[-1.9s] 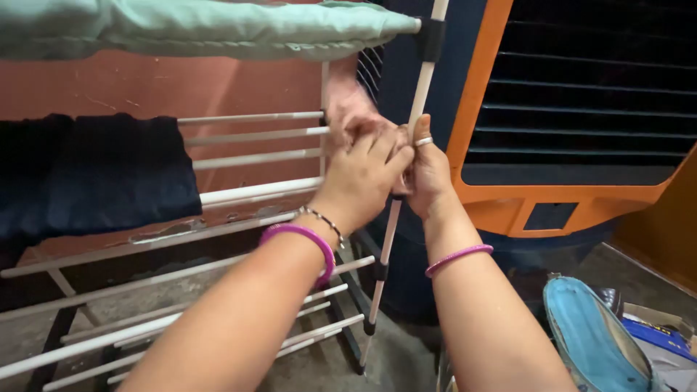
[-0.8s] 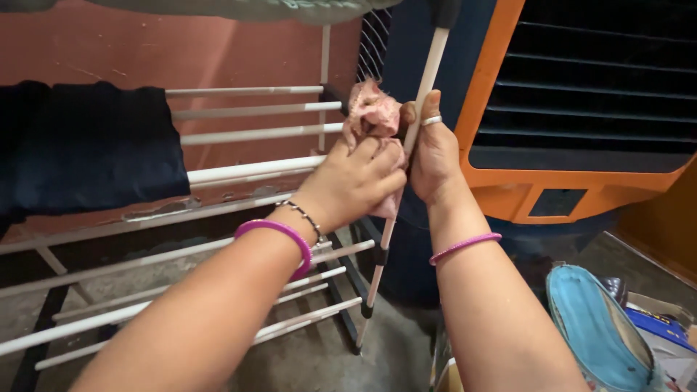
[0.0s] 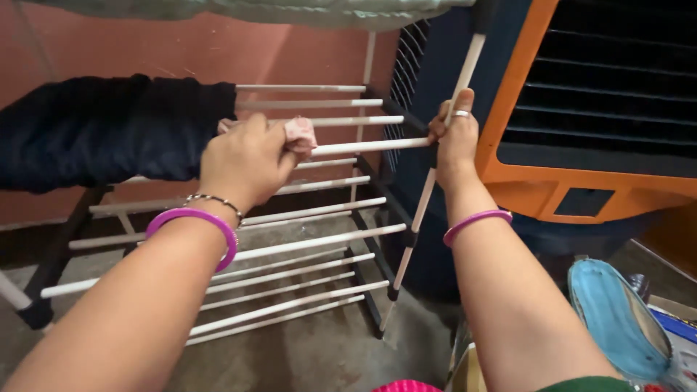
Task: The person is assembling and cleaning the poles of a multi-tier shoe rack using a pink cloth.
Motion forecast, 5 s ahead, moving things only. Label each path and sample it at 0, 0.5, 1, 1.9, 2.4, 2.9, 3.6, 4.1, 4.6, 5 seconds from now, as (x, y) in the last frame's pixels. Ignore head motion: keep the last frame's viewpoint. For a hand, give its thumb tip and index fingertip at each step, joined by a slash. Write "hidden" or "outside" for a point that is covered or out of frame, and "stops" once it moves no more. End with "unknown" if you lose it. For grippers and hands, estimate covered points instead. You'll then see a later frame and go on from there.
pink cloth: (294, 135) (281, 129) (294, 134) (294, 143) (412, 50) (404, 116) (376, 100) (385, 101) (385, 104) (379, 105)
left hand: (297, 150)/(283, 140) (295, 140)/(276, 133) (299, 149)/(284, 139) (294, 152)/(277, 141) (397, 60)/(397, 53) (407, 112)/(409, 109) (372, 105)/(371, 115) (393, 106)/(399, 104) (395, 100)/(388, 110) (375, 107)/(402, 94)
right hand: (475, 92)/(443, 116) (468, 89)/(437, 114) (479, 92)/(450, 116) (491, 94)/(460, 115) (471, 26)/(450, 43) (455, 38)/(436, 55) (441, 69)/(424, 84) stops

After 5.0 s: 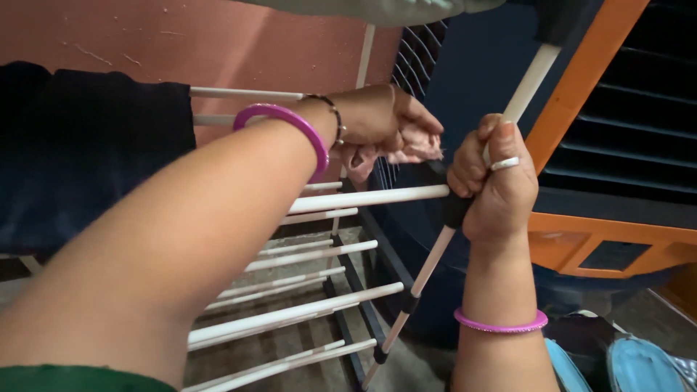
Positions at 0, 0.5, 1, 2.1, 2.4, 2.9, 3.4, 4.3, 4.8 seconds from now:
pink cloth: (405, 145) (385, 172) (382, 182) (411, 159) (412, 154) (409, 146) (410, 146) (405, 141) (402, 141)
left hand: (401, 148)/(435, 134) (427, 160)/(458, 149) (441, 171)/(444, 166) (420, 159)/(435, 158) (414, 158)/(424, 156) (408, 148)/(420, 149) (408, 152)/(412, 157) (405, 142)/(403, 146) (401, 145)/(400, 146)

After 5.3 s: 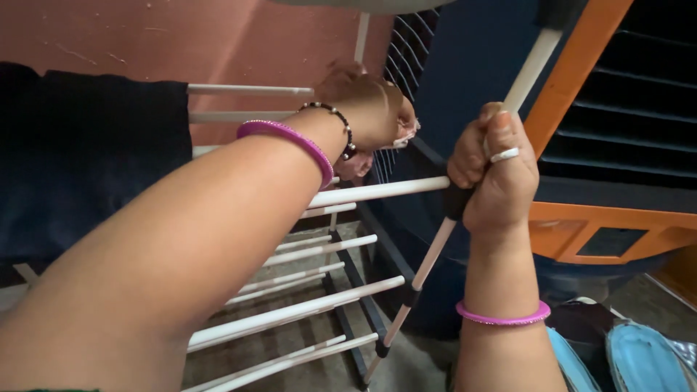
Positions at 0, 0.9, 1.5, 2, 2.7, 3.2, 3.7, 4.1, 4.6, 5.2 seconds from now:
pink cloth: (401, 132) (420, 143) (419, 143) (415, 134) (417, 148) (418, 143) (416, 141) (403, 130) (409, 133) (405, 126)
left hand: (401, 135)/(406, 135) (410, 151)/(421, 148) (410, 148)/(413, 152) (413, 143)/(413, 148) (411, 149)/(422, 154) (427, 138)/(430, 148) (417, 134)/(418, 146) (405, 129)/(411, 132) (416, 130)/(420, 137) (428, 114)/(423, 128)

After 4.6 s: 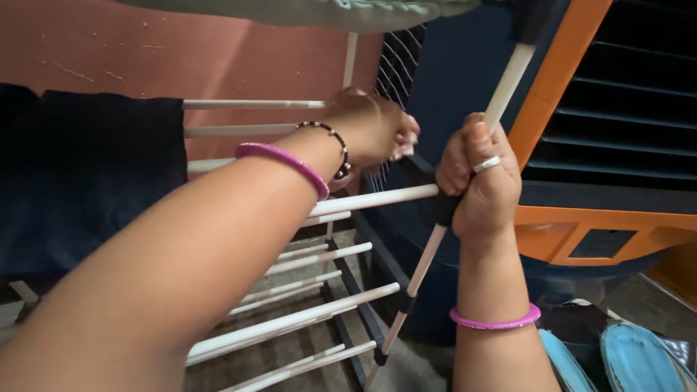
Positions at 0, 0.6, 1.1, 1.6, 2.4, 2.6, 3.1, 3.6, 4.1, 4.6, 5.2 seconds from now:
pink cloth: (401, 142) (396, 136) (400, 139) (415, 147) (410, 132) (405, 107) (414, 110) (413, 112) (400, 109) (416, 108) (421, 110)
left hand: (407, 139)/(411, 146) (418, 124)/(414, 137) (411, 139)/(412, 145) (420, 150)/(412, 158) (396, 147)/(410, 144) (424, 154)/(432, 153) (430, 166)/(427, 167) (426, 164)/(428, 164) (424, 163)/(416, 163) (429, 162)/(419, 157) (437, 161)/(428, 163)

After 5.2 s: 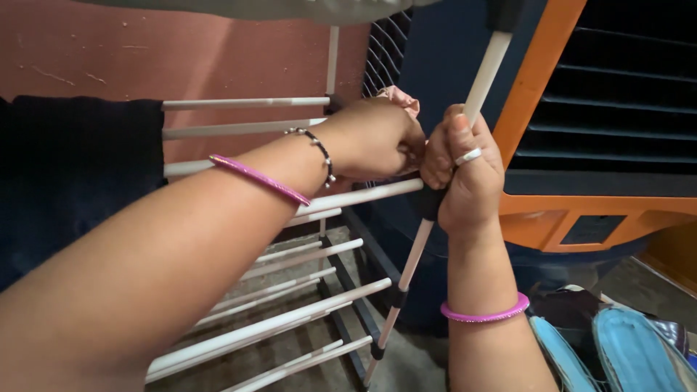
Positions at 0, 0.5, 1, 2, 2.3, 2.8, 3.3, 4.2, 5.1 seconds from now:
pink cloth: (401, 103) (395, 101) (389, 100) (403, 132) (403, 135) (392, 104) (397, 106) (405, 134) (369, 145)
left hand: (420, 155)/(411, 158) (412, 151)/(411, 156) (408, 156)/(405, 157) (407, 151)/(407, 147) (404, 150)/(406, 151) (403, 157)/(410, 159) (411, 157)/(417, 162) (396, 154)/(406, 146) (393, 127)/(384, 141)

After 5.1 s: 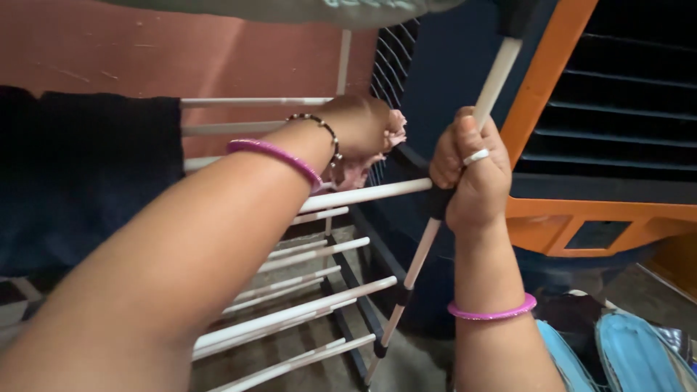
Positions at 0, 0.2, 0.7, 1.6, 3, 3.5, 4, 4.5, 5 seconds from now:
pink cloth: (376, 147) (362, 140) (406, 153) (315, 114) (351, 89) (352, 83) (364, 101) (371, 110) (362, 104)
left hand: (399, 131)/(390, 144) (374, 128)/(384, 120) (437, 124)/(438, 95) (307, 118)/(329, 96) (342, 100)/(344, 97) (346, 96)/(348, 92) (336, 114)/(343, 113) (352, 116)/(351, 112) (344, 117)/(339, 115)
right hand: (474, 119)/(456, 128) (490, 128)/(459, 139) (396, 189)/(460, 116) (523, 134)/(518, 120) (371, 131)/(358, 123) (377, 129)/(365, 116) (371, 134)/(358, 133) (374, 130)/(358, 124) (374, 130)/(356, 122)

